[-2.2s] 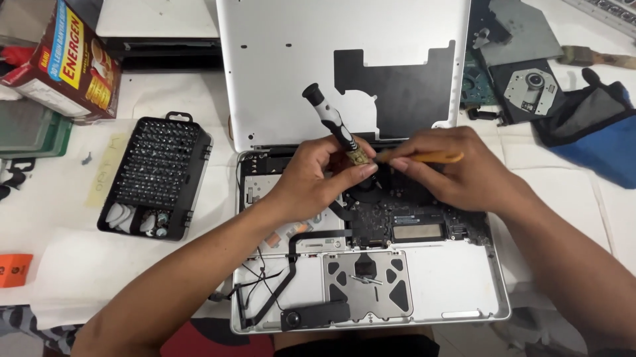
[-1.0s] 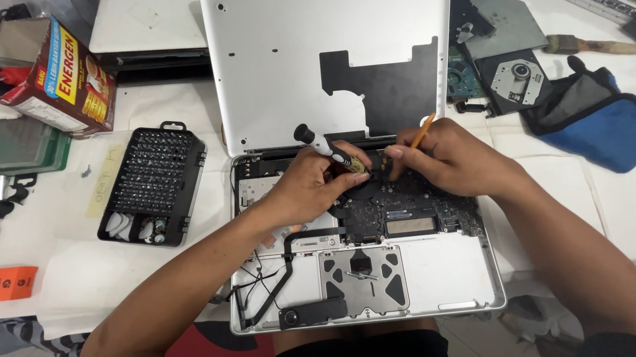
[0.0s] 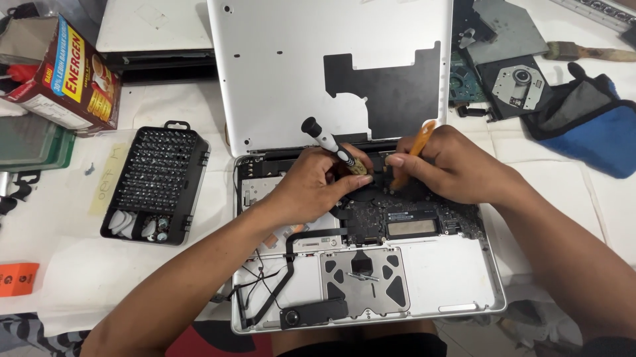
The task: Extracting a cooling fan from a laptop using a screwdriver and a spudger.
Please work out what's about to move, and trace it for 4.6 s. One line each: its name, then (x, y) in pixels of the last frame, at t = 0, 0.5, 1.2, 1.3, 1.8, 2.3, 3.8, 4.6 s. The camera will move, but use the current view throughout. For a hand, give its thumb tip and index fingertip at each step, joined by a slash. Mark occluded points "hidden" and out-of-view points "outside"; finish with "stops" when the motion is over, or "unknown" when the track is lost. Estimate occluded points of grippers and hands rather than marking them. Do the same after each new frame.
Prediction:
orange spudger with brush tip: (413, 155) (410, 159) (407, 156) (405, 157) (402, 158) (401, 155) (389, 172) (390, 167)
right hand: (386, 157)/(395, 181) (385, 162)/(391, 179) (384, 164)/(386, 166) (385, 163)/(386, 166) (383, 165)/(379, 165) (382, 167)/(377, 168) (377, 176)/(373, 177) (378, 175)/(376, 177)

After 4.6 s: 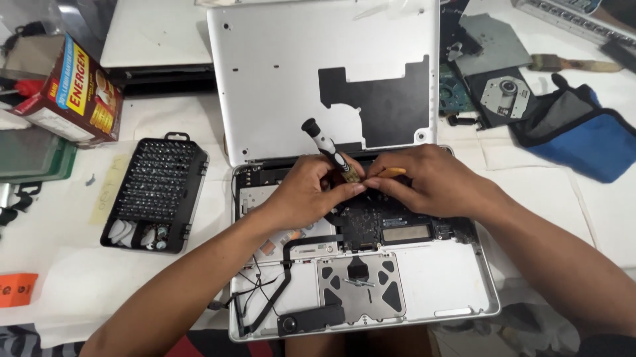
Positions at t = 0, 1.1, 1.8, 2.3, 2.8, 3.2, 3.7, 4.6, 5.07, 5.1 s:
black and white precision screwdriver: (332, 153) (332, 153) (332, 153) (330, 153) (332, 154) (333, 154) (328, 155) (326, 175) stops
orange spudger with brush tip: (385, 175) (383, 180) (385, 175) (388, 167) (394, 163) (396, 164) (398, 158) (405, 153) stops
right hand: (373, 182)/(371, 184) (369, 183)/(369, 186) (372, 181)/(371, 185) (371, 178)/(369, 181) (374, 172)/(373, 179) (374, 172)/(372, 180) (376, 168)/(384, 178) (380, 157)/(380, 168) (377, 159)/(375, 165) (377, 162)/(376, 168)

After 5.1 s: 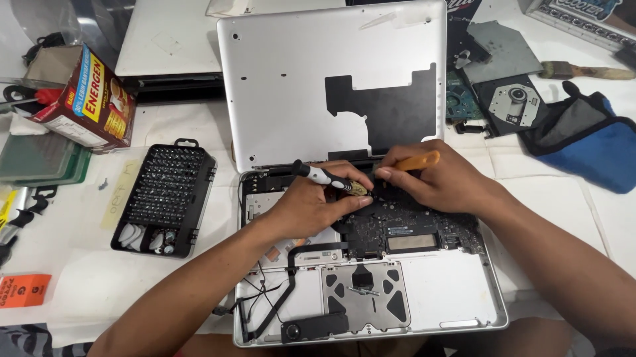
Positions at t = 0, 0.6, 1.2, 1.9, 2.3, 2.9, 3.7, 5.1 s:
black and white precision screwdriver: (331, 179) (324, 188) (324, 169) (327, 171) (334, 175) stops
orange spudger with brush tip: (408, 164) (398, 182) (396, 190) (405, 155) (413, 195) (406, 166) (413, 153) (416, 158)
left hand: (363, 201)/(370, 190) (361, 188)/(373, 183) (364, 189)/(368, 178) (364, 189)/(367, 180) (369, 196)/(369, 191) stops
right hand: (382, 171)/(381, 177) (387, 177)/(370, 167) (378, 193)/(369, 177) (386, 171)/(388, 179) (403, 226)/(406, 235) (391, 187)/(384, 190) (393, 150)/(392, 175) (399, 157)/(402, 182)

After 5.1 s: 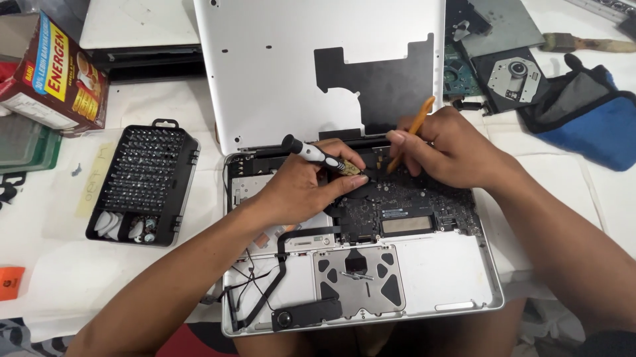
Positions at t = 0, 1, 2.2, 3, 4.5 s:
black and white precision screwdriver: (322, 157) (310, 147) (306, 140) stops
orange spudger with brush tip: (410, 135) (410, 130) (443, 77) (385, 135) (397, 106)
left hand: (359, 180)/(362, 172) (351, 177)/(356, 169) (349, 168)/(351, 165) (343, 173)/(349, 166) (348, 170)/(350, 165)
right hand: (392, 135)/(396, 162) (387, 131)/(381, 143) (432, 80)/(439, 118) (393, 141)/(383, 130) (389, 130)/(392, 115)

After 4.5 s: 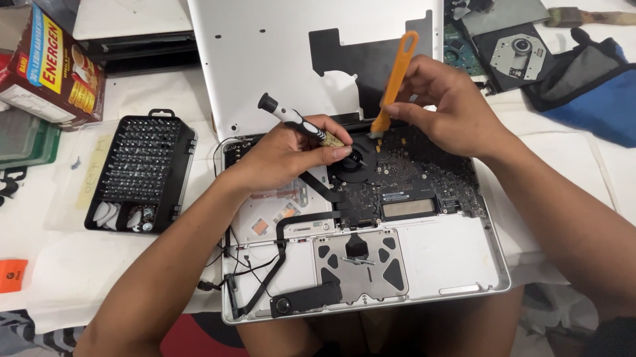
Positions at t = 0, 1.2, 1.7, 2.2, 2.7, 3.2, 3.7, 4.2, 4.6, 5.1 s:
orange spudger with brush tip: (395, 84) (387, 124) (379, 139) (386, 121) (395, 113) (385, 114) (388, 118) (391, 111) (396, 112) (405, 111)
right hand: (387, 110)/(389, 94) (383, 136)/(369, 121) (378, 154)/(368, 155) (378, 139)/(376, 130) (384, 122)/(376, 115) (382, 124)/(377, 118) (378, 122)/(382, 121) (384, 117)/(379, 123) (395, 105)/(384, 126) (406, 90)/(399, 131)

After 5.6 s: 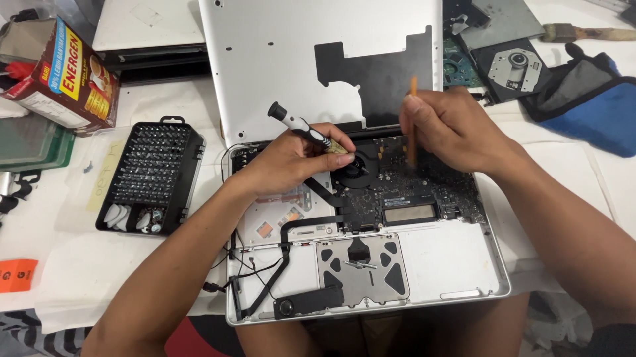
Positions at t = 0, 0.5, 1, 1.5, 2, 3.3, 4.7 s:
orange spudger with brush tip: (412, 122) (416, 118) (413, 111) (423, 117) (424, 112) (450, 101) (404, 130)
right hand: (409, 100)/(402, 138) (410, 95)/(411, 133) (407, 95)/(407, 127) (407, 97)/(414, 133) (406, 95)/(414, 129) (430, 78)/(454, 121) (394, 121)/(399, 150)

